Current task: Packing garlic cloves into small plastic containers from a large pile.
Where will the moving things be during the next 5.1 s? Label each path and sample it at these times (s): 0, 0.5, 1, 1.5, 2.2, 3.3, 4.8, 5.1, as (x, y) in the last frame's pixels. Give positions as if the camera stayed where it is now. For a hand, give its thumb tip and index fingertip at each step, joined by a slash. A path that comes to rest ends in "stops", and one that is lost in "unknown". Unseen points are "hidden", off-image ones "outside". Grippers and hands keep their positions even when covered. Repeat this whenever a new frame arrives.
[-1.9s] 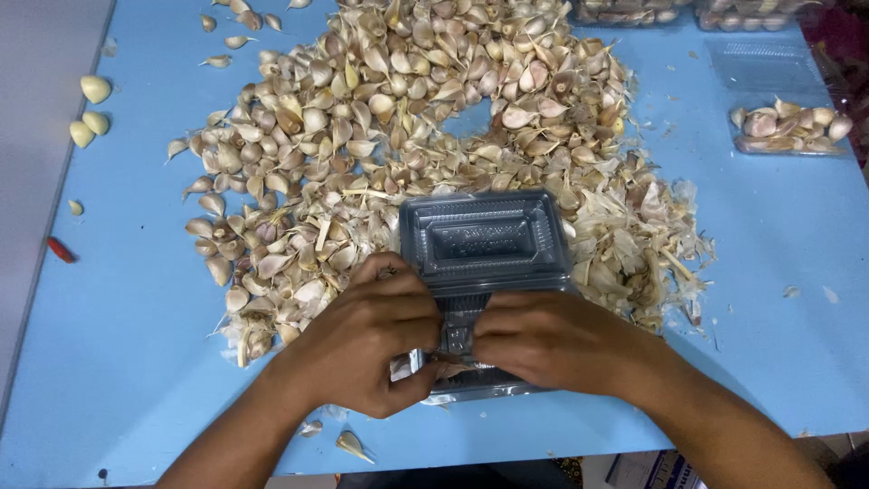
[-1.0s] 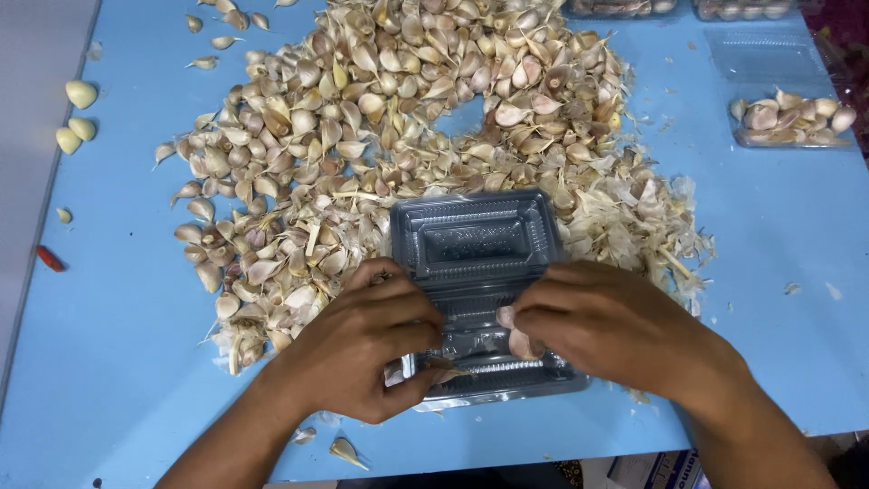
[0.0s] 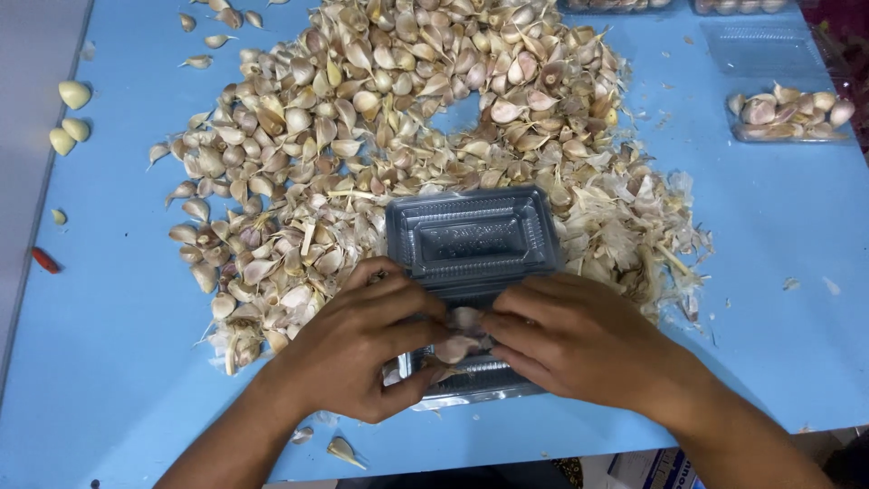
plump white garlic clove: hidden hidden hidden hidden hidden hidden (563, 70) (503, 274)
left hand: (441, 365)/(453, 348) (438, 373)/(456, 345) (440, 371)/(456, 343) (436, 369)/(454, 338) (414, 303)/(406, 279) (358, 254)/(365, 224) (360, 262)/(367, 221) (380, 264)/(388, 251)
right hand: (504, 344)/(488, 325) (529, 340)/(527, 333) (505, 352)/(492, 346) (488, 353)/(485, 349) (635, 226)/(630, 198) (536, 142)/(486, 108) (542, 98)/(530, 77) (498, 296)/(478, 282)

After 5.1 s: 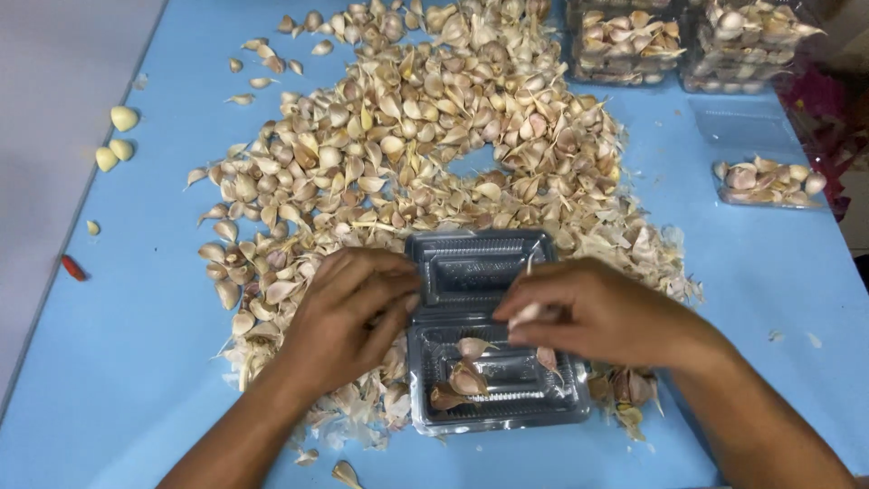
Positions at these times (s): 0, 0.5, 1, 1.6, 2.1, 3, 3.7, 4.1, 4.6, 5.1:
plump white garlic clove: (525, 315) (493, 364) (483, 353) (491, 365) (489, 371) (501, 365) stops
left hand: (412, 299)/(421, 288) (467, 373)/(475, 359) (475, 375)/(475, 348) (469, 378)/(488, 353) (466, 390)/(472, 379) (467, 377)/(470, 371) (463, 374)/(466, 365) stops
right hand: (521, 336)/(501, 322) (504, 381)/(492, 369) (490, 379)/(483, 332) (503, 385)/(506, 363) (509, 386)/(497, 376) (579, 280)/(577, 262) (574, 177)/(572, 161) (559, 196)/(564, 160) (558, 203)/(559, 171) (573, 186)/(563, 167)

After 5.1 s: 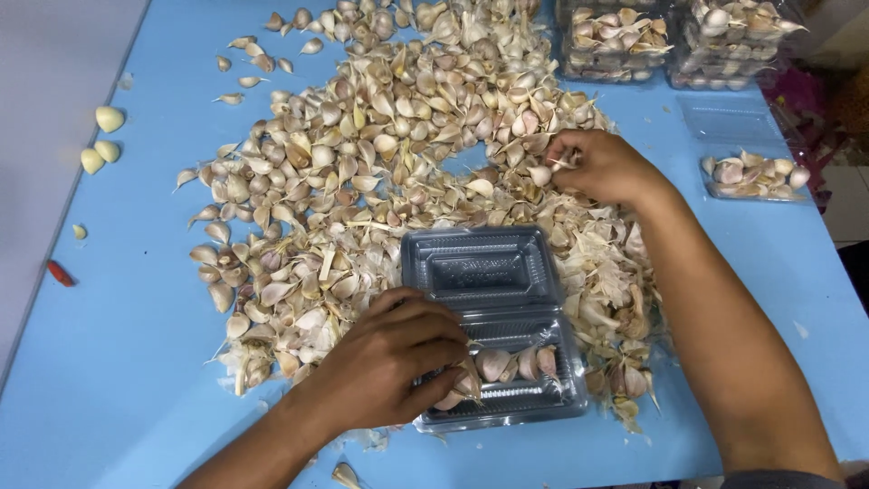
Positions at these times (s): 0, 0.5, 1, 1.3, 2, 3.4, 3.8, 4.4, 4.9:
handful of garlic cloves: (565, 160) (588, 174) (493, 352) (499, 374) stops
left hand: (458, 374)/(459, 361) (456, 373)/(457, 363) (457, 367)/(458, 360) (459, 375)/(467, 356) (445, 370)/(458, 362) (464, 370)/(470, 344) stops
right hand: (560, 185)/(550, 166) (563, 194)/(562, 185) (498, 389)/(468, 370) (522, 377)/(495, 346) (548, 386)/(534, 384) (588, 198)/(573, 176) (531, 173)/(514, 161) (534, 196)/(525, 175) (545, 174)/(540, 168)

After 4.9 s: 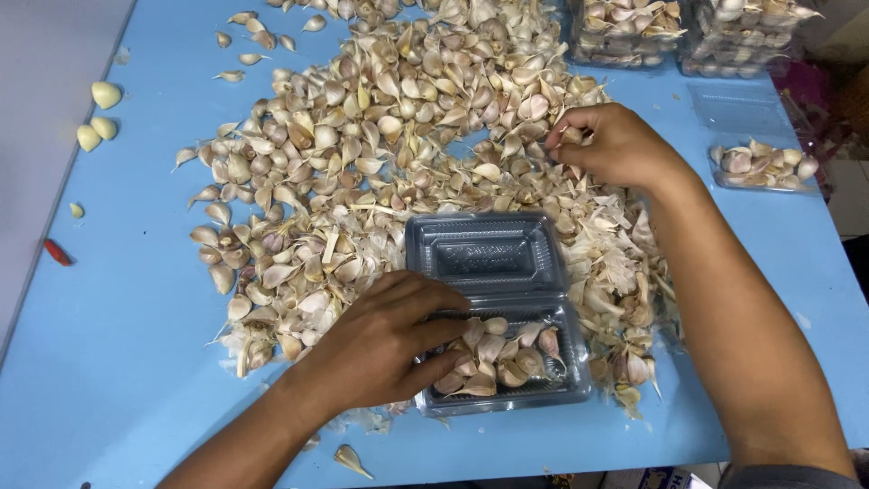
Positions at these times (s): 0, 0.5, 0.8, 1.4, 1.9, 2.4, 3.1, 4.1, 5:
few pale garlic cloves: (573, 137) (591, 171) (524, 334) (554, 347) (562, 357) (565, 347) (547, 352) stops
left hand: (463, 354)/(470, 331) (461, 354)/(468, 333) (459, 358)/(472, 334) (483, 428)/(496, 349) (493, 463)/(509, 377) (512, 476)/(531, 388) (446, 366)/(460, 368) (486, 395)/(484, 381) (431, 297)/(402, 239)
right hand: (555, 158)/(550, 152) (561, 195)/(551, 184) (541, 348)/(507, 337) (567, 365)/(539, 347) (574, 379)/(564, 369) (565, 351)/(556, 335) (560, 351)/(549, 345) (566, 368)/(575, 370) (559, 284)/(568, 251)

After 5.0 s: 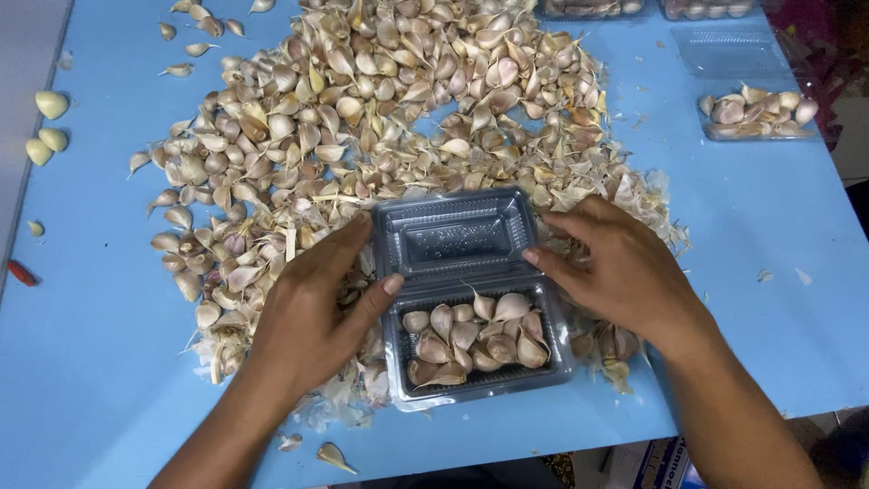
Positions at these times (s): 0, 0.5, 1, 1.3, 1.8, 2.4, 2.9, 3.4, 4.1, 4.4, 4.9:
clear plastic clamshell container: (467, 293) (469, 293) (468, 292) (467, 291) (468, 295) (469, 303) (468, 308) (468, 314) (469, 321) stops
left hand: (392, 284)/(360, 226) (389, 282)/(366, 218) (389, 283)/(365, 217) (389, 284)/(366, 214) (384, 280)/(368, 207) (389, 294)/(370, 233) (395, 299)/(377, 227) (394, 303)/(376, 239) (398, 308)/(391, 245) (398, 309)/(396, 261) (408, 317)/(414, 284)
right hand: (534, 258)/(543, 223) (524, 259)/(539, 219) (527, 257)/(537, 214) (531, 259)/(537, 205) (532, 239)/(544, 175) (531, 247)/(545, 217) (531, 256)/(541, 228) (535, 259)/(552, 241) (544, 263)/(559, 265) (541, 252)/(545, 261) (535, 249)/(538, 268)

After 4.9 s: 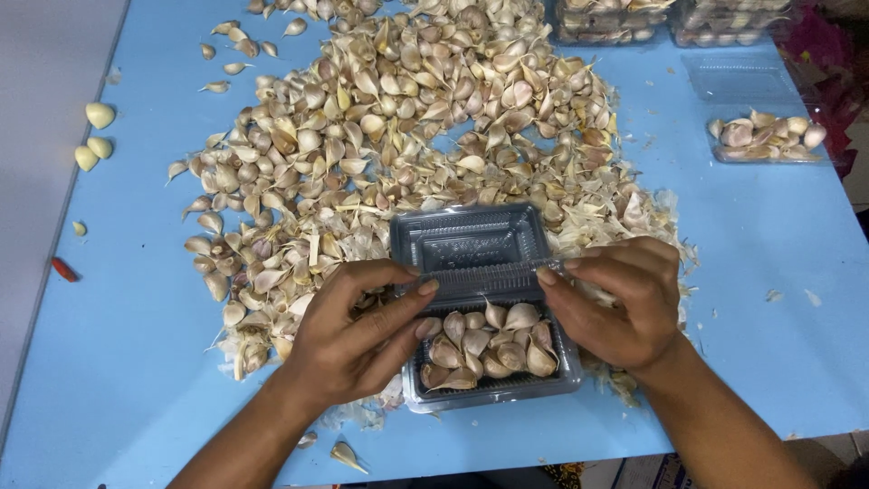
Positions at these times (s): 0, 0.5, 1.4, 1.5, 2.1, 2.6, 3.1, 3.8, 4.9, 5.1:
clear plastic clamshell container: (486, 331) (486, 335) (484, 343) (482, 343) (482, 342) (485, 342) (485, 342) (486, 337) (481, 315) (480, 310)
left hand: (425, 324)/(431, 292) (428, 334)/(429, 297) (435, 360)/(437, 340) (434, 364)/(436, 344) (440, 371)/(450, 348) (440, 364)/(461, 344) (447, 361)/(466, 343) (427, 338)/(424, 309) (403, 290)/(403, 288) (401, 289)/(404, 290)
right hand: (548, 263)/(551, 281) (541, 283)/(553, 299) (531, 314)/(550, 317) (527, 322)/(547, 323) (525, 326)/(543, 320) (528, 313)/(541, 314) (530, 308)/(541, 317) (527, 301)/(538, 313) (545, 274)/(554, 273) (556, 252)/(558, 283)

